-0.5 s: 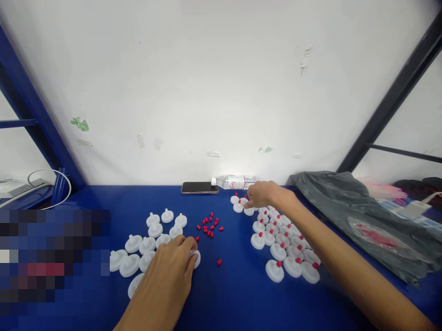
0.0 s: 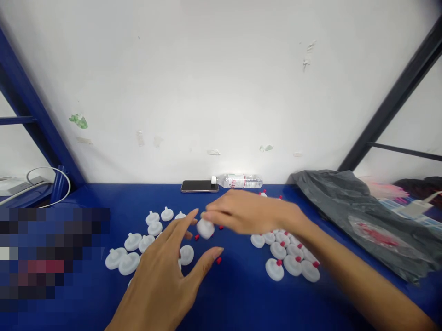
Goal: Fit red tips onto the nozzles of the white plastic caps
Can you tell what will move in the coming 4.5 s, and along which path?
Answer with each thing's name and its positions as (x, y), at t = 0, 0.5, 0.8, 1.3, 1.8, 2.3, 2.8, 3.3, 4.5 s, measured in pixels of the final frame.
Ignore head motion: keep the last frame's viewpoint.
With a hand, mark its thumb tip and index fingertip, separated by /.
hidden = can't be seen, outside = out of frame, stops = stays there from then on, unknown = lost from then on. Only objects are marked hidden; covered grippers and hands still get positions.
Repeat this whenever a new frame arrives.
white plastic cap: (205, 228) (155, 256) (184, 245) (195, 255) (198, 257) (195, 261) (191, 263) (186, 266) hidden
white plastic cap: (238, 206) (238, 206) (238, 206) (238, 206) (236, 202) (224, 206) (193, 249) (177, 242) (189, 240)
left hand: (209, 242)/(196, 216) (169, 231)/(172, 256) (199, 236)/(198, 241) (195, 249)/(202, 255) (195, 251)/(203, 255) (190, 255)/(200, 260) (213, 243)/(209, 246) (204, 250)/(202, 260) (176, 240)/(182, 246)
right hand: (206, 217)/(225, 226) (221, 178)/(235, 192) (214, 215)/(222, 212) (239, 198)/(242, 191) (236, 204)/(236, 197) (220, 199)/(238, 209) (188, 240)/(211, 247) (209, 218)/(215, 216) (239, 195)/(239, 187)

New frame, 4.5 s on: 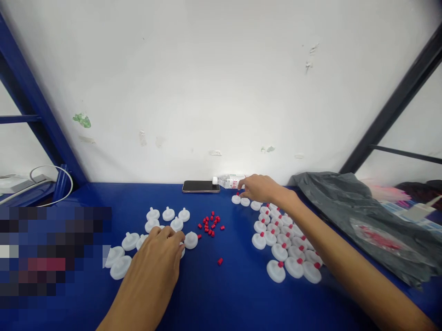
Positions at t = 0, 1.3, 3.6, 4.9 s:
white plastic cap: (236, 199) (194, 237) hidden hidden
white plastic cap: hidden hidden (188, 262) (190, 240)
left hand: (178, 240)/(183, 246) (207, 239)/(201, 223) (204, 257)/(204, 260) (187, 242)/(191, 237)
right hand: (241, 195)/(241, 188) (197, 232)/(216, 241) (218, 190)/(239, 200) (225, 193)/(232, 197)

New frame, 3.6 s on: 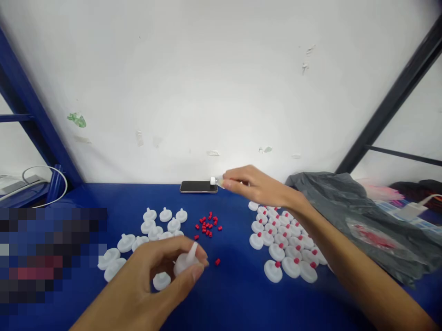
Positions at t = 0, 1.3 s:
white plastic cap: (185, 263) (188, 241)
left hand: (201, 258)/(201, 261) (185, 243)/(188, 238)

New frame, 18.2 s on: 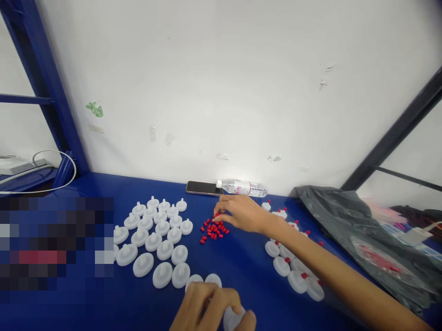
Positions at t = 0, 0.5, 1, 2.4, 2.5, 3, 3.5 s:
white plastic cap: (266, 207) (264, 205) (262, 204) (195, 258) (198, 253) (193, 246) hidden
right hand: (213, 221)/(215, 218) (237, 194)/(241, 197) (259, 204)/(260, 196) (197, 234)/(210, 261) (211, 209)/(222, 232) (218, 218)/(216, 218) (217, 219)/(213, 217)

